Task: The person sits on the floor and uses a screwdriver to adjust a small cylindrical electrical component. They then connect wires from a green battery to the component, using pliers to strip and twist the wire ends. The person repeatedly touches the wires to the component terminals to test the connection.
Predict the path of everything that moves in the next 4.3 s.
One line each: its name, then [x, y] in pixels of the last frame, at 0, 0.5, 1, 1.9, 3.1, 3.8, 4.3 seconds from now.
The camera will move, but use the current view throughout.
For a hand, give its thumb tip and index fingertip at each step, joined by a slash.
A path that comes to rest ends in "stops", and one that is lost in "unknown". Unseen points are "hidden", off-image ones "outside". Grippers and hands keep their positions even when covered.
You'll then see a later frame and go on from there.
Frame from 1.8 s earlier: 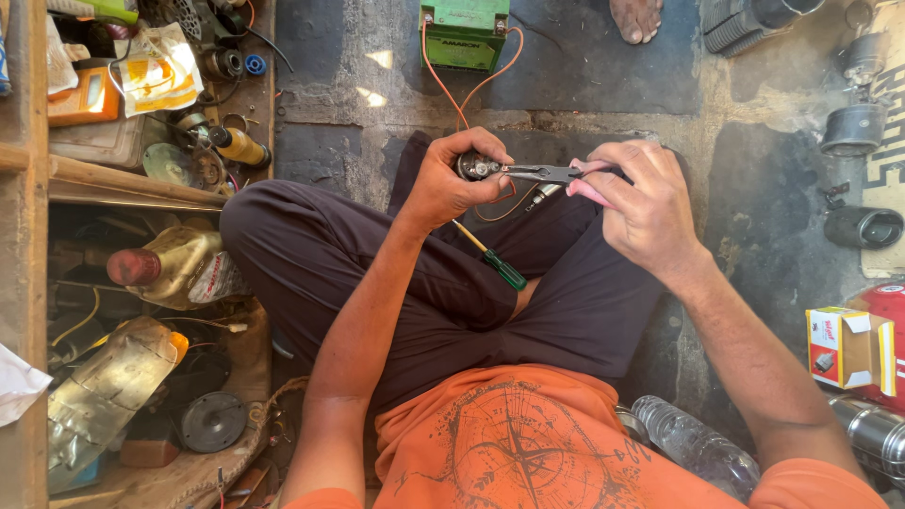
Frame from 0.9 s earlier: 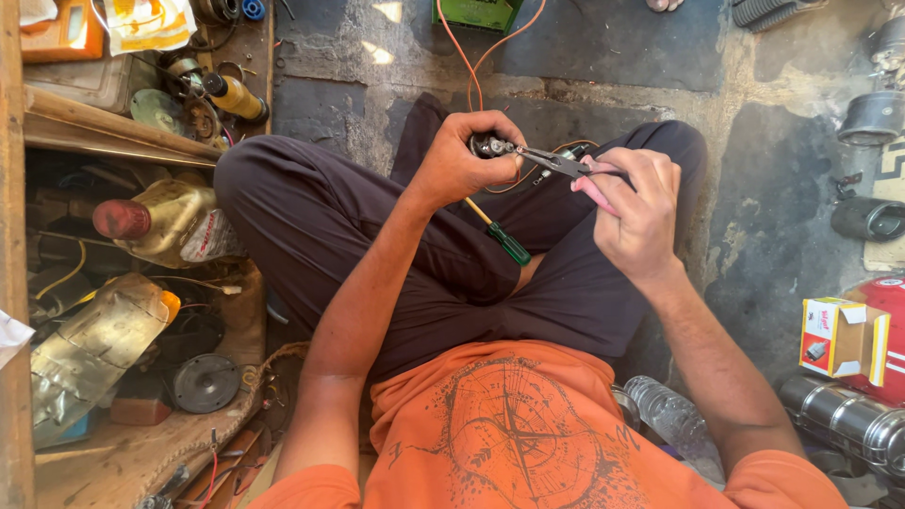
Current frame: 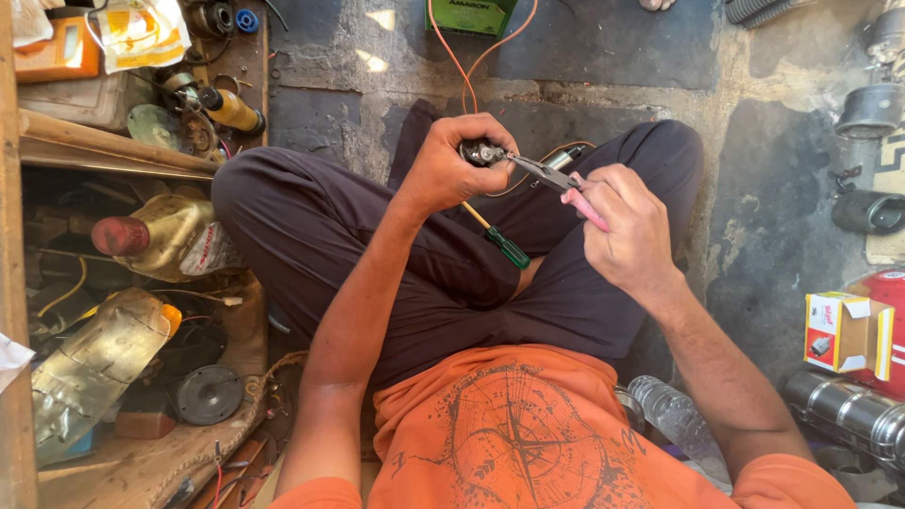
cylindrical metal motor housing: [481, 153] [482, 158] [487, 165] [482, 157] [483, 159] [491, 155] [462, 134]
pink-handled needle-nose pliers: [561, 182] [572, 189] [575, 200] [598, 169] [581, 166] [577, 168] [563, 125]
left hand: [510, 169]/[507, 160] [507, 175]/[507, 162] [506, 182]/[514, 165] [509, 174]/[518, 164] [508, 176]/[509, 170] [509, 168]/[508, 146] [493, 153]/[481, 120]
right hand: [593, 209]/[575, 196] [605, 220]/[577, 205] [601, 230]/[592, 235] [598, 184]/[615, 173] [581, 175]/[596, 163] [575, 174]/[581, 184] [565, 147]/[570, 140]

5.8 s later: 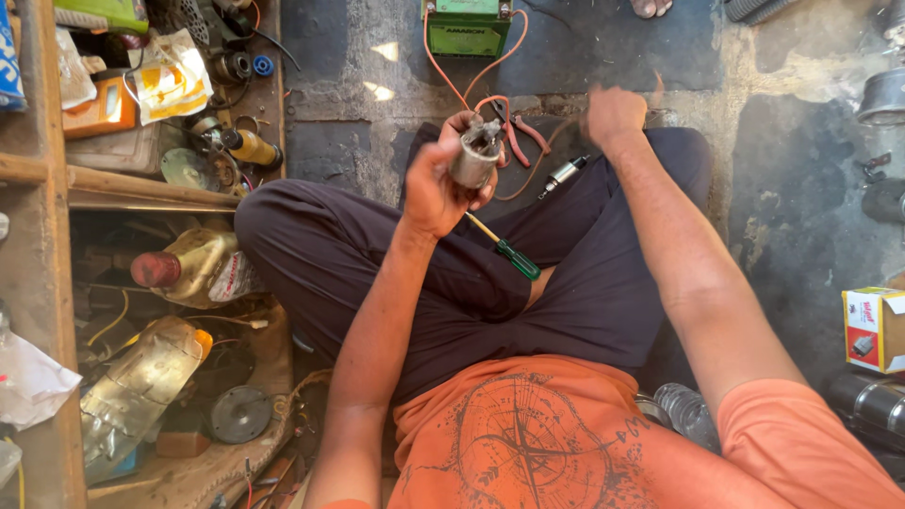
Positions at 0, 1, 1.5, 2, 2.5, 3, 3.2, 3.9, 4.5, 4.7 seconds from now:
cylindrical metal motor housing: [477, 156] [470, 152] [473, 160] [481, 168] [488, 174] stops
orange battery wire with frayed end: [537, 164] [655, 147] [563, 173] [532, 175] [529, 169] [560, 141] [563, 140] [567, 139] [572, 140] [577, 138]
left hand: [450, 140]/[475, 119] [446, 132]/[462, 125] [447, 135]/[468, 130] [467, 150]/[477, 143] [478, 156]/[483, 147] stops
right hand: [586, 111]/[597, 97] [868, 147]/[864, 112] [645, 166]/[641, 143] [567, 176]/[569, 168] [537, 177]/[539, 169] [528, 178]/[523, 165] [530, 177]/[524, 166] [532, 178]/[525, 167] [532, 181]/[532, 172] [529, 183]/[529, 174]

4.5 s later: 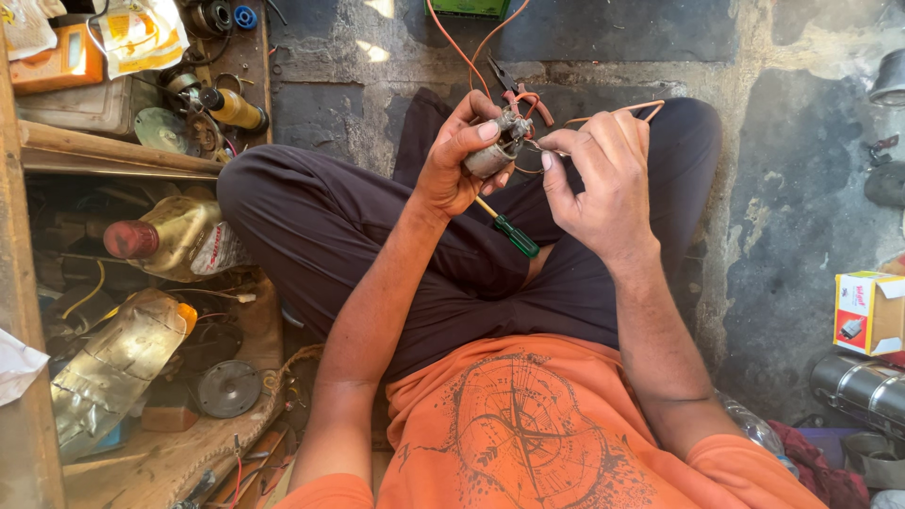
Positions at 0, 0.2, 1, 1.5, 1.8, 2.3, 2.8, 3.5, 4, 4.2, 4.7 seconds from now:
cylindrical metal motor housing: [495, 147] [496, 148] [497, 151] [496, 149] [497, 149] [500, 146] [500, 149] [502, 151] [526, 137] [520, 136] [536, 144]
orange battery wire with frayed end: [608, 113] [612, 111] [612, 110] [614, 109] [614, 107] [596, 117] [593, 118] [595, 119] [594, 132] [588, 123] [582, 117]
left hand: [488, 125]/[491, 119] [490, 126]/[493, 119] [490, 128]/[491, 122] [490, 129]/[492, 120] [491, 128]/[492, 122] [486, 121]/[497, 120] [480, 123]/[497, 122] [482, 123]/[502, 122] [524, 154]/[516, 110] [523, 150]/[528, 106] [552, 166]/[543, 124]
right hand: [544, 155]/[546, 145] [541, 156]/[542, 147] [541, 159]/[540, 148] [545, 157]/[539, 144] [542, 158]/[538, 145] [559, 142]/[566, 133] [552, 145]/[559, 138] [560, 140]/[570, 135] [585, 136]/[598, 132] [583, 143]/[591, 139] [599, 125]/[593, 118]

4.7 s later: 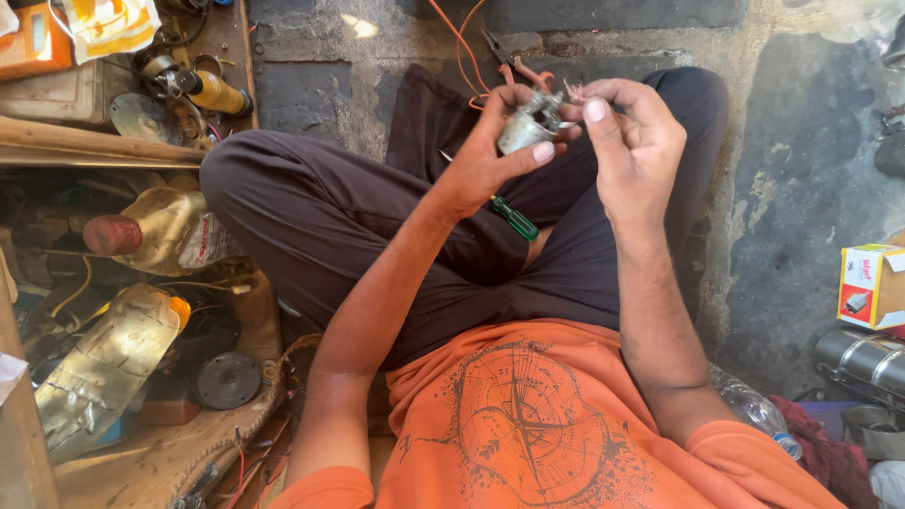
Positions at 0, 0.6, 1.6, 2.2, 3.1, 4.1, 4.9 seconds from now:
cylindrical metal motor housing: [530, 126] [522, 132] [511, 143] [511, 138] [512, 127] [488, 125] [495, 135]
orange battery wire with frayed end: [578, 96] [567, 105] [568, 123] [569, 119] [565, 85] [548, 105] [542, 117]
left hand: [547, 149]/[536, 104] [547, 158]/[552, 127] [546, 172]/[536, 130] [547, 170]/[534, 130] [539, 157]/[527, 105] [465, 108]/[482, 89] [478, 114]/[489, 99]
right hand: [596, 104]/[590, 97] [589, 112]/[588, 105] [548, 125]/[542, 115] [550, 120]/[544, 108] [579, 93]/[580, 83] [566, 114]/[566, 104] [557, 121]/[558, 113]

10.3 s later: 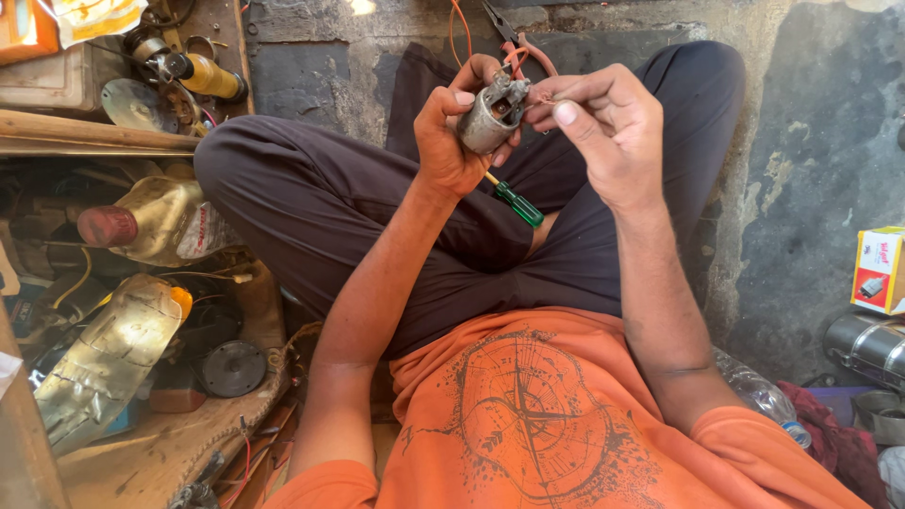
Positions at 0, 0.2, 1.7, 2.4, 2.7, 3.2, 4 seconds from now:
cylindrical metal motor housing: [492, 116] [494, 118] [493, 116] [510, 105] [512, 107] [497, 120] [504, 135]
orange battery wire with frayed end: [549, 102] [547, 101] [547, 102] [572, 84] [573, 80] [566, 97] [564, 117]
left hand: [465, 94]/[492, 84] [467, 96]/[494, 84] [464, 95]/[495, 83] [495, 89]/[518, 71] [496, 104]/[500, 72] [474, 96]/[500, 87] [487, 110]/[497, 98]
right hand: [560, 103]/[564, 98] [560, 104]/[567, 97] [564, 106]/[568, 98] [584, 93]/[588, 85] [593, 92]/[591, 79] [583, 108]/[578, 96] [583, 119]/[580, 111]

